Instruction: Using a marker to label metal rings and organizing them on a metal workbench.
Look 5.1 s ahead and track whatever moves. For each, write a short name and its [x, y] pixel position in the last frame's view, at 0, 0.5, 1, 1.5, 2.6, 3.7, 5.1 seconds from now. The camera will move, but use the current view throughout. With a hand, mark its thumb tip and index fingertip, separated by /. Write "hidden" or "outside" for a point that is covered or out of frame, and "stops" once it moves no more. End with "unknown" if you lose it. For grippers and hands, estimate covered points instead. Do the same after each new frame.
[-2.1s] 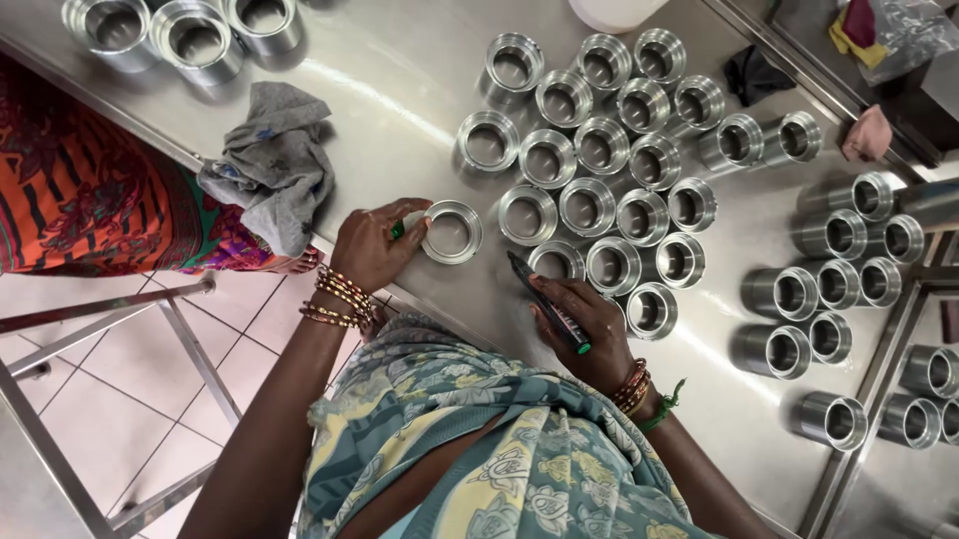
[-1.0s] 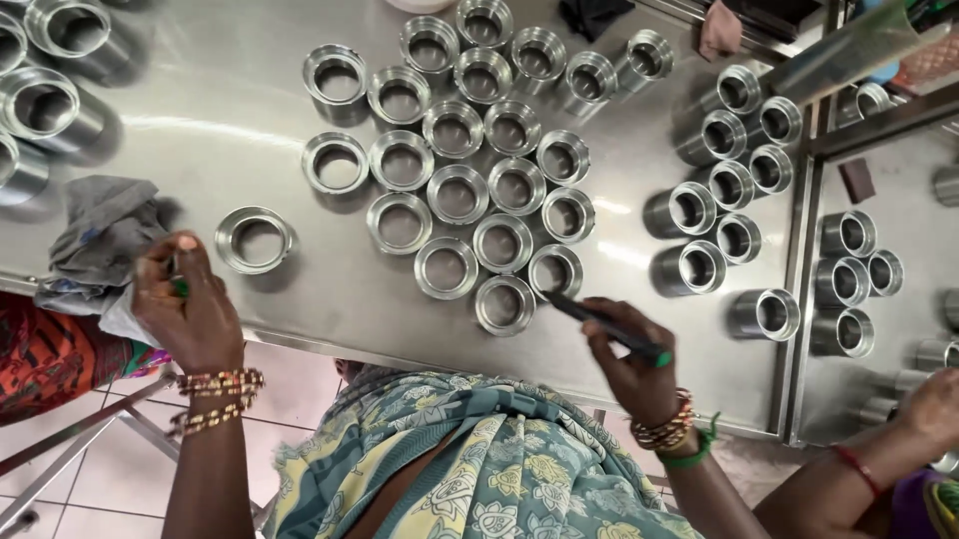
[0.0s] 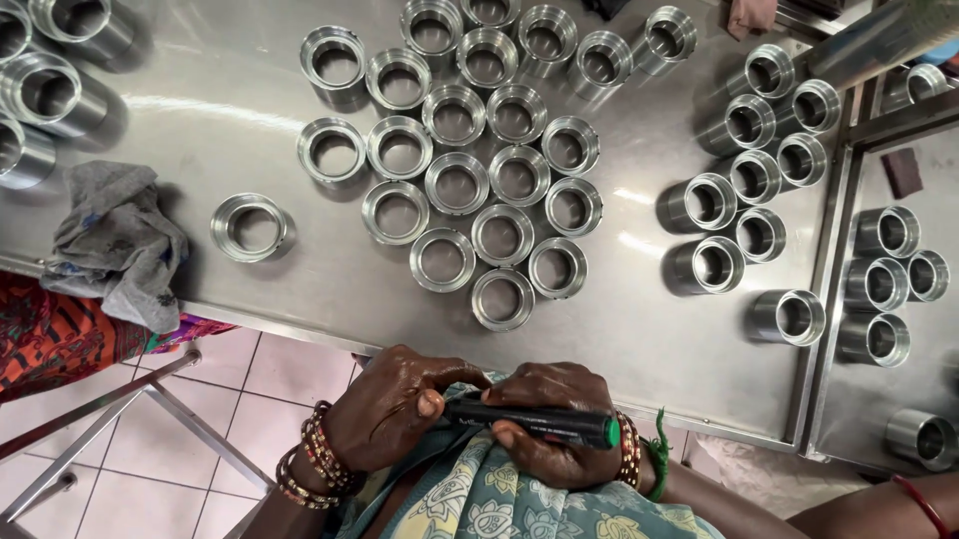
black marker pen: [532, 421] [504, 401] [468, 386] [548, 353] [617, 286] hidden hidden
green marker cap: [351, 345] [442, 380] [374, 372] [470, 315] [607, 231] hidden hidden
metal ring: [502, 299] [502, 299] [502, 299] [502, 299] [454, 290] [352, 316] hidden
metal ring: [556, 268] [556, 268] [556, 268] [556, 268] [515, 262] [400, 264] hidden
metal ring: [442, 259] [442, 259] [442, 259] [442, 259] [393, 248] [286, 304] hidden
metal ring: [502, 235] [502, 235] [502, 235] [502, 235] [453, 228] [340, 252] hidden
metal ring: [572, 207] [572, 207] [572, 207] [572, 207] [538, 200] [450, 223] hidden
metal ring: [665, 37] [665, 37] [665, 37] [665, 37] [652, 25] [506, 121] hidden
metal ring: [601, 64] [601, 64] [601, 64] [601, 64] [601, 64] [601, 64] [584, 52]
left hand: [442, 397]/[483, 383] [431, 358]/[439, 380] [452, 370]/[434, 307] [524, 311]/[515, 291] [635, 294]/[621, 231] [520, 314]/[523, 244] [390, 291]/[380, 251]
right hand: [493, 426]/[493, 398] [476, 425]/[475, 383] [471, 421]/[460, 370] [539, 376]/[530, 335] [624, 18]/outside [497, 151]/[517, 108] [558, 39]/[600, 3]

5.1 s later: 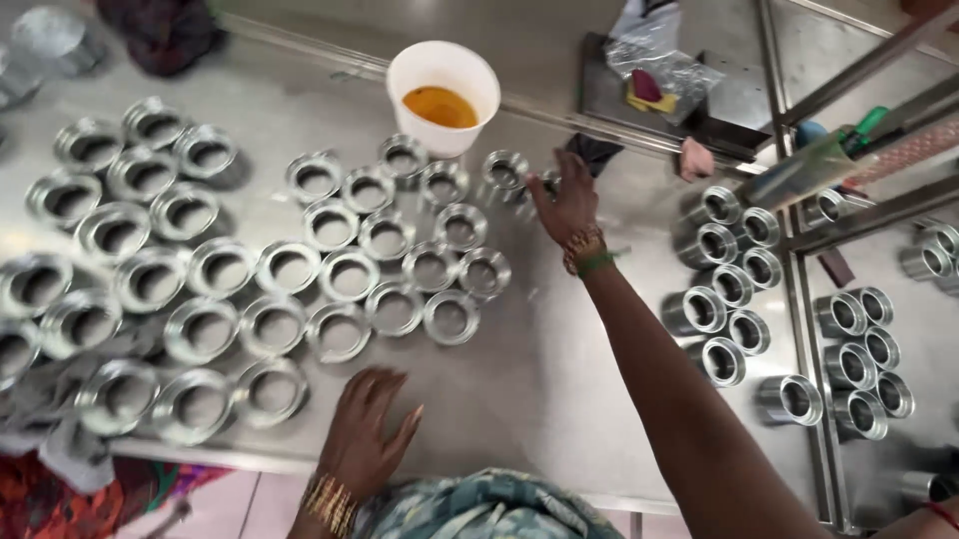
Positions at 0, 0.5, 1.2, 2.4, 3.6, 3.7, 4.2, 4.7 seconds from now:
green marker cap: hidden [629, 342] [627, 338] [529, 301] [454, 329] [444, 331] [427, 332] [464, 324]
metal ring: [548, 187] [485, 211] hidden hidden hidden hidden hidden hidden
metal ring: [503, 172] [471, 171] hidden hidden hidden hidden hidden hidden
bunch of three metal rings: hidden [868, 383] [868, 383] [685, 454] [668, 417] stops
bunch of three metal rings: hidden [869, 308] [869, 308] [869, 308] [700, 296] [643, 293] [607, 255] [607, 255]
pair of metal rings: hidden hidden hidden hidden [900, 353] [900, 353] [900, 353] [884, 320]
left hand: [417, 412]/[402, 375] [340, 422]/[332, 402] [655, 410]/[661, 355] [601, 374]/[600, 332] [521, 388]/[518, 350] [509, 386]/[505, 355] [495, 380]/[492, 357] [518, 375]/[515, 350]
right hand: [525, 179]/[553, 149] [430, 182]/[467, 170] [869, 430]/[891, 416] [689, 470]/[677, 438] [706, 319]/[705, 296] [641, 301]/[628, 288] [803, 322]/[811, 289] [871, 328]/[883, 275]

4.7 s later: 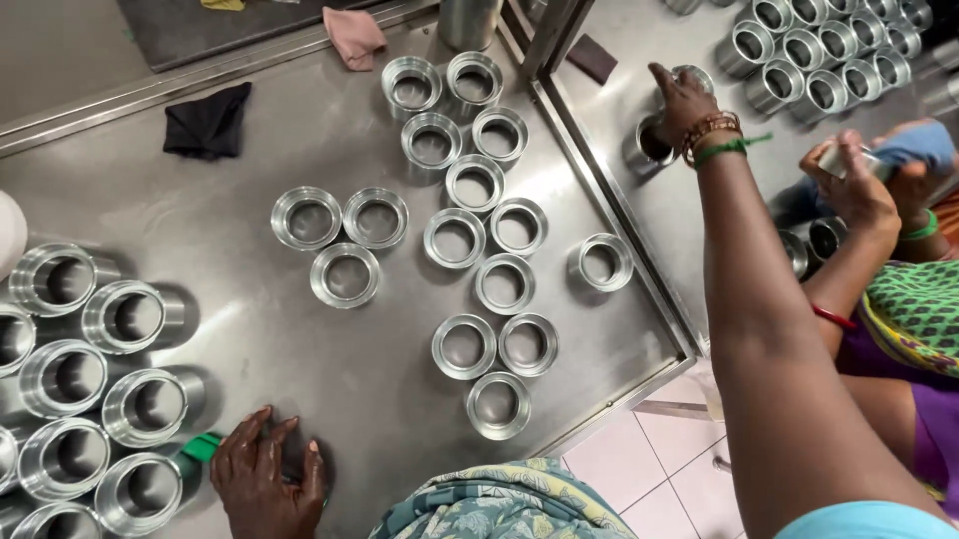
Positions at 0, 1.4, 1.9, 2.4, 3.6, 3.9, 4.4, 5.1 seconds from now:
black marker pen: hidden hidden hidden hidden [266, 502] [258, 498] [245, 492] [245, 492]
green marker cap: [202, 446] hidden hidden hidden [205, 458] [197, 468] stops
metal ring: [601, 264] [601, 264] [601, 264] [601, 264] [601, 264] [601, 264] [593, 270] [546, 277]
metal ring: [474, 81] [474, 81] [474, 81] [474, 81] [474, 81] [474, 81] [474, 81] [462, 99]
metal ring: [499, 135] [499, 135] [499, 135] [499, 135] [499, 135] [499, 135] [499, 135] [489, 152]
pair of metal rings: [667, 120] [380, 363] [406, 341] [406, 341] [406, 341] [406, 341] [406, 341] hidden
pair of metal rings: hidden [746, 221] [746, 221] [693, 193] [513, 440] [416, 490] [439, 454] hidden
right hand: [664, 130]/[650, 65] [381, 388]/[373, 375] [704, 219]/[762, 206] [656, 170]/[678, 181] [515, 433]/[506, 394] [396, 475]/[391, 453] [595, 250]/[614, 222] [494, 77]/[476, 61]

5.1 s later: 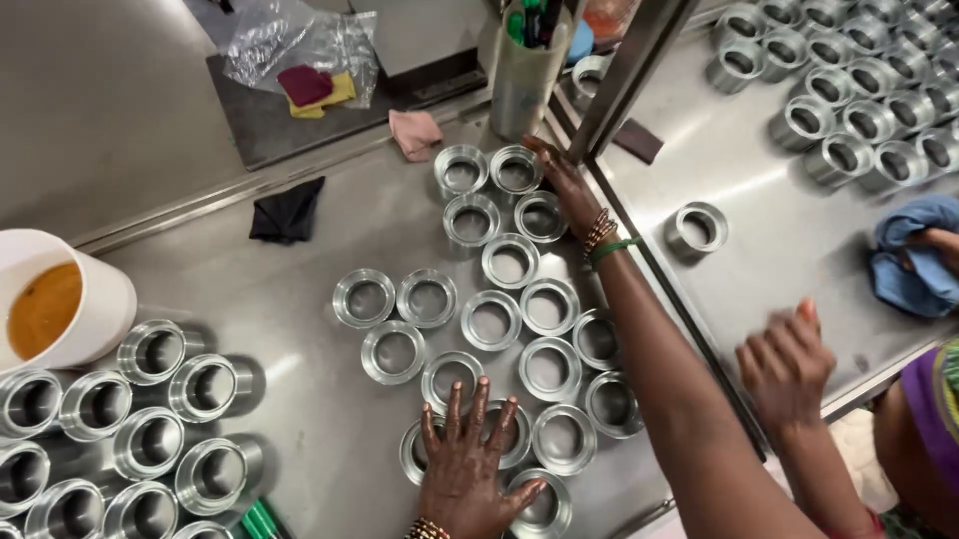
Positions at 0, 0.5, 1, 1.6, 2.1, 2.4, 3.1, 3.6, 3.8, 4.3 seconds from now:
black marker pen: outside outside outside outside outside outside outside [344, 532] outside outside
green marker cap: [259, 521] [259, 521] [259, 521] [259, 521] [259, 521] [259, 521] [287, 482] [347, 458] [345, 487] [359, 487]
metal ring: [598, 338] [554, 382] hidden hidden hidden hidden hidden hidden hidden hidden
metal ring: [515, 169] [447, 212] [440, 219] stops
metal ring: [541, 217] [495, 244] [476, 257] stops
left hand: [541, 485]/[511, 390] [506, 508]/[470, 401] [385, 534]/[332, 495] outside outside outside outside outside outside/[335, 532] outside/[317, 535]
right hand: [546, 154]/[529, 138] [501, 205]/[476, 193] [585, 174]/[575, 172] outside outside outside outside outside outside outside

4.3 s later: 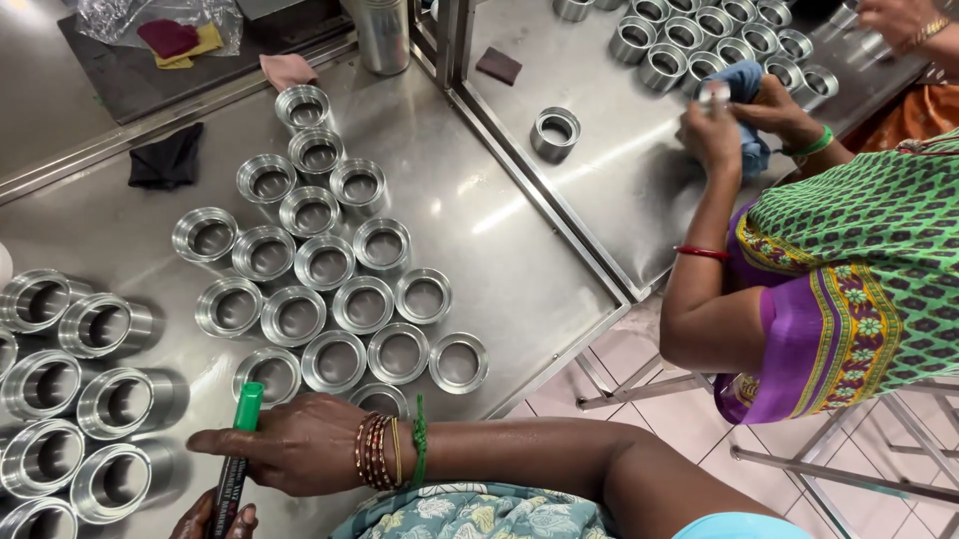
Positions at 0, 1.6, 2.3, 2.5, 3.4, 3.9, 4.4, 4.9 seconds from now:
black marker pen: [232, 482] [305, 363] [393, 287] [383, 317] [365, 291] [328, 249] [277, 330] [230, 309]
green marker cap: [249, 406] outside outside outside outside outside outside outside
left hand: [241, 502]/[235, 489] outside outside outside outside outside outside outside
right hand: [255, 476]/[190, 439] [285, 370]/[280, 385] [376, 293]/[367, 288] [383, 311]/[372, 311] [350, 287]/[358, 305] [311, 246]/[318, 265] [274, 309]/[289, 327] [218, 312]/[245, 336]

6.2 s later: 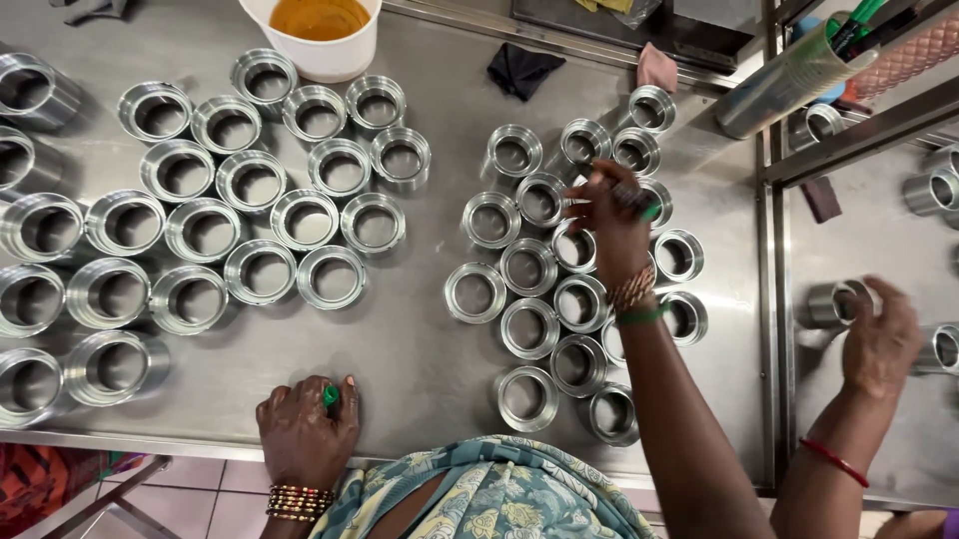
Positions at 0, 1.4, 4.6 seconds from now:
black marker pen: [629, 195] [581, 168] [708, 91]
right hand: [592, 184]/[586, 184] [566, 163]/[564, 153] [699, 77]/[693, 100]

